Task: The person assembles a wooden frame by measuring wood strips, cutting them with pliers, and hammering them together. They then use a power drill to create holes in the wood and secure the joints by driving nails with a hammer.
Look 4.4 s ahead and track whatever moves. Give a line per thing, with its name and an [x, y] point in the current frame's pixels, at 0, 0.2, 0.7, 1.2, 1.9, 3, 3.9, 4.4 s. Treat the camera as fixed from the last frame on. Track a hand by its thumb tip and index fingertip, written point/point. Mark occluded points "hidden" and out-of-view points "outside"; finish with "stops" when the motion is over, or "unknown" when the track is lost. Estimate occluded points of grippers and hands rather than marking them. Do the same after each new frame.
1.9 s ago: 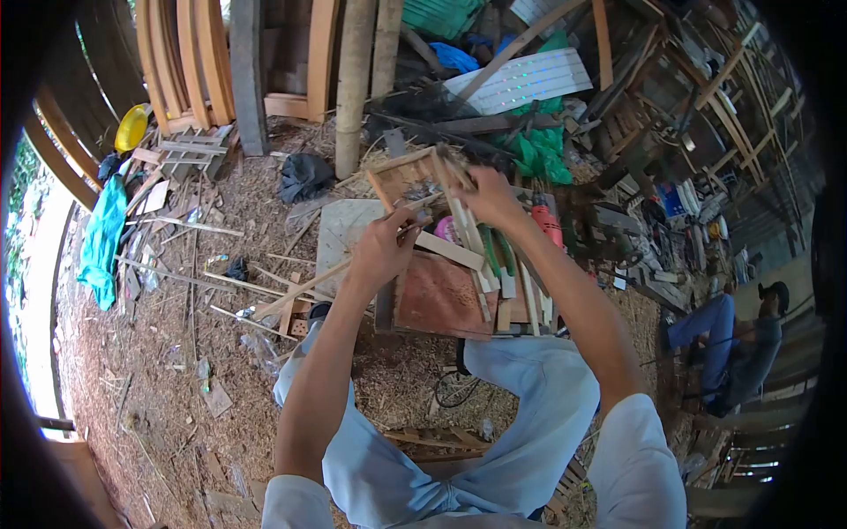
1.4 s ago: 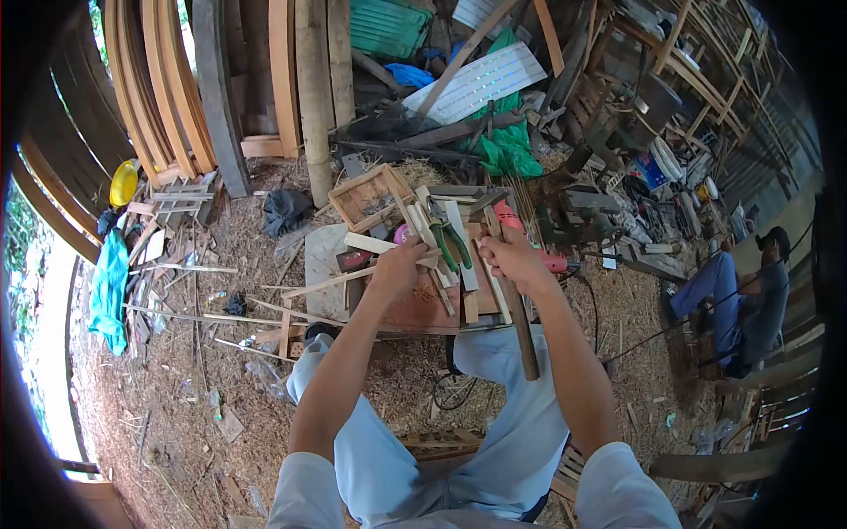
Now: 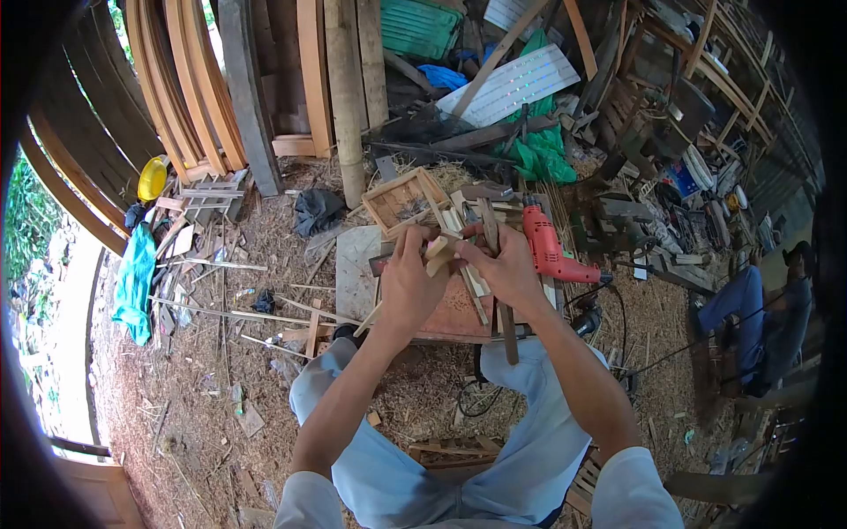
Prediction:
long wood strip with short slat joined at its end: [376, 312] [418, 251] [319, 283] [311, 270] [313, 266] [310, 265] stops
wooden-handled hammer: [502, 280] [504, 278] [486, 269] [478, 272] [479, 270] [476, 265] [515, 301] [519, 301]
left hand: [452, 256]/[430, 234] [428, 261]/[414, 237] [415, 253]/[412, 235] [415, 256]/[408, 243] [415, 252]/[407, 243] [413, 253]/[409, 242] [411, 242]/[410, 231] [413, 246]/[410, 234]
right hand: [459, 243]/[466, 235] [458, 243]/[465, 235] [440, 252]/[447, 242] [438, 263]/[442, 253] [438, 259]/[444, 252] [437, 258]/[440, 249] [479, 249]/[472, 255] [474, 264]/[475, 267]

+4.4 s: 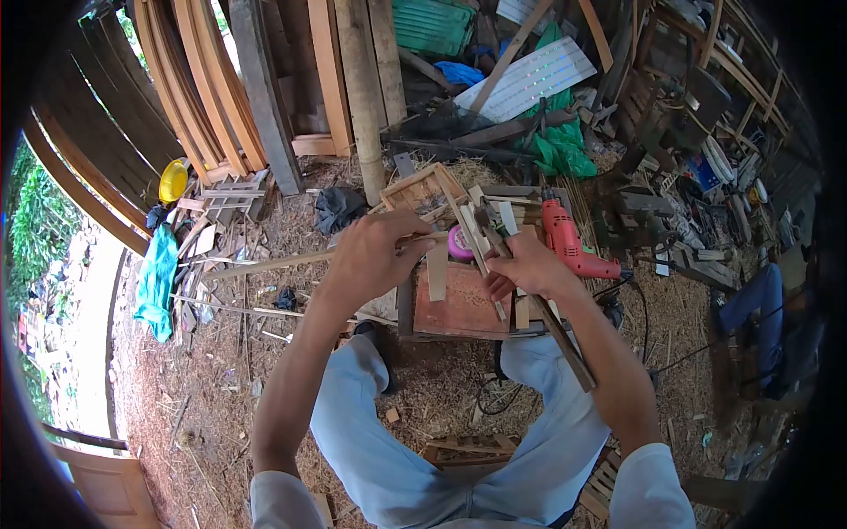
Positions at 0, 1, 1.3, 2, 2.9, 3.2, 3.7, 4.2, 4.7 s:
wooden-handled hammer: [536, 296] [508, 254] [490, 225] [474, 237] [533, 284] [534, 280] [525, 283] [475, 243] [475, 246]
right hand: [490, 259]/[492, 262] [470, 220]/[463, 217] [460, 223]/[457, 217] [460, 229]/[457, 214] [477, 227]/[486, 221] [480, 232]/[488, 216] [475, 246]/[481, 226] [480, 266]/[484, 236] [477, 257]/[492, 250]

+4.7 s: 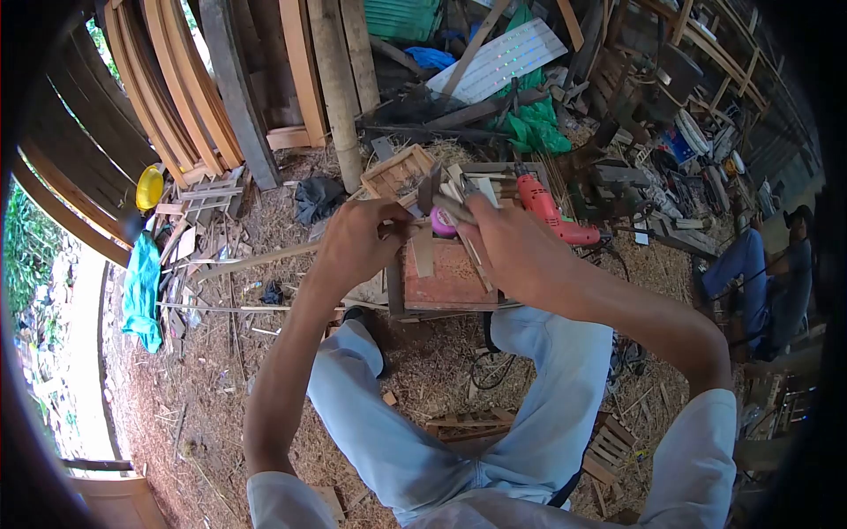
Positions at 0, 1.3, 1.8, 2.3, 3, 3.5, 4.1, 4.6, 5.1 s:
long wood strip with short slat joined at its end: [306, 249] [306, 245] [309, 241] [312, 241] [309, 244] [288, 259] [315, 289] [287, 257] [382, 176]
wooden-handled hammer: [463, 214] [469, 213] [479, 199] [473, 209] [484, 195] [521, 224] [543, 223] [524, 261] [516, 253]
left hand: [409, 227]/[405, 215] [409, 222]/[408, 210] [412, 225]/[416, 215] [410, 221]/[412, 206] [404, 223]/[406, 212] [415, 196]/[408, 184] [431, 181]/[421, 173] [405, 188]/[398, 176] [382, 175]/[376, 161]
right hand: [467, 224]/[480, 218] [463, 226]/[478, 210] [471, 206]/[485, 202] [467, 227]/[481, 213] [467, 212]/[479, 207] [433, 220]/[432, 199] [451, 201]/[456, 187] [443, 205]/[444, 198] [491, 211]/[501, 192]

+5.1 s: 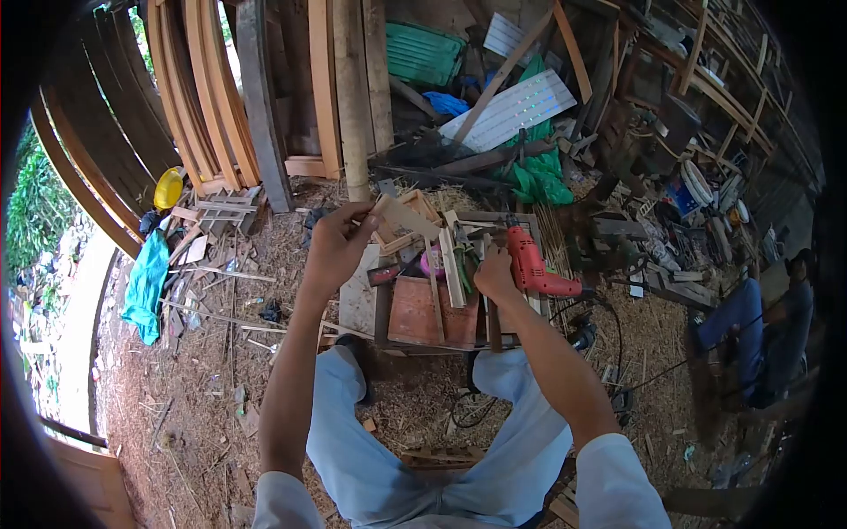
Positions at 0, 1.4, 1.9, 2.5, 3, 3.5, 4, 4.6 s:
long wood strip with short slat joined at its end: [373, 218] [299, 288] [291, 292] [297, 297] stops
red corded power drill: [529, 266] [567, 197] [470, 213] [350, 271] [388, 230] [367, 249] [375, 241] [350, 250]
left hand: [373, 217]/[370, 204] [386, 262]/[387, 253] [373, 266]/[377, 260] [386, 273]/[384, 265] stops
right hand: [479, 258]/[490, 241] [569, 211]/[570, 188] [530, 197]/[529, 162] [450, 158]/[453, 166] [472, 181]/[481, 180] [452, 178]/[463, 183] [457, 181]/[469, 183] [434, 202]/[453, 161]

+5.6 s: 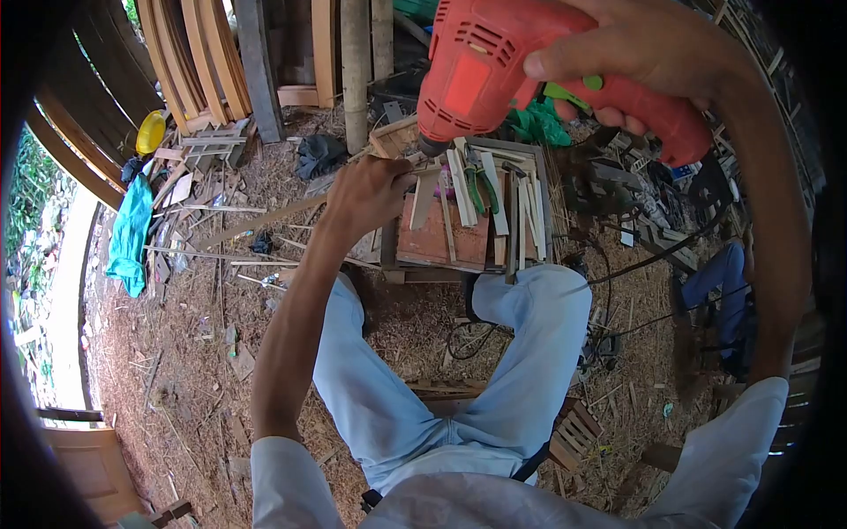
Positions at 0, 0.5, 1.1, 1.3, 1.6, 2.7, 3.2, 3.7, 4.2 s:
red corded power drill: [519, 53] [503, 53] [505, 53] [504, 52] [498, 54] [490, 55] [489, 54] [488, 53] [482, 54]
right hand: [535, 72]/[528, 60] [509, 52]/[509, 62] [526, 64]/[510, 54] [518, 69]/[513, 51] [517, 72]/[510, 48] [510, 75]/[488, 33] stops

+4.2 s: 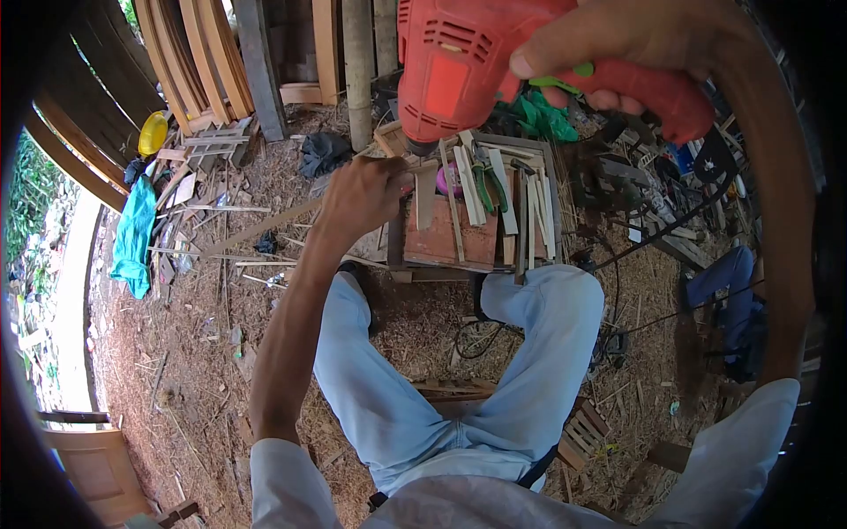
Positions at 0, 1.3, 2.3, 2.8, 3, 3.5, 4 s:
long wood strip with short slat joined at its end: [311, 206] [310, 205] [310, 204] [311, 204] [314, 194] [298, 188] [301, 195]
red corded power drill: [496, 48] [491, 52] [489, 53] [486, 63] [487, 49] [599, 1] [533, 149]
left hand: [400, 175]/[397, 171] [400, 172]/[401, 166] [405, 172]/[399, 167] [408, 175]/[406, 168] [413, 168]/[411, 161] [398, 150]/[402, 144] [401, 139]/[395, 132]
right hand: [530, 72]/[501, 27] [543, 75]/[499, 47] [529, 71]/[486, 41] [513, 82]/[490, 45] [521, 64]/[487, 29] [631, 7]/outside [544, 173]/[549, 130]

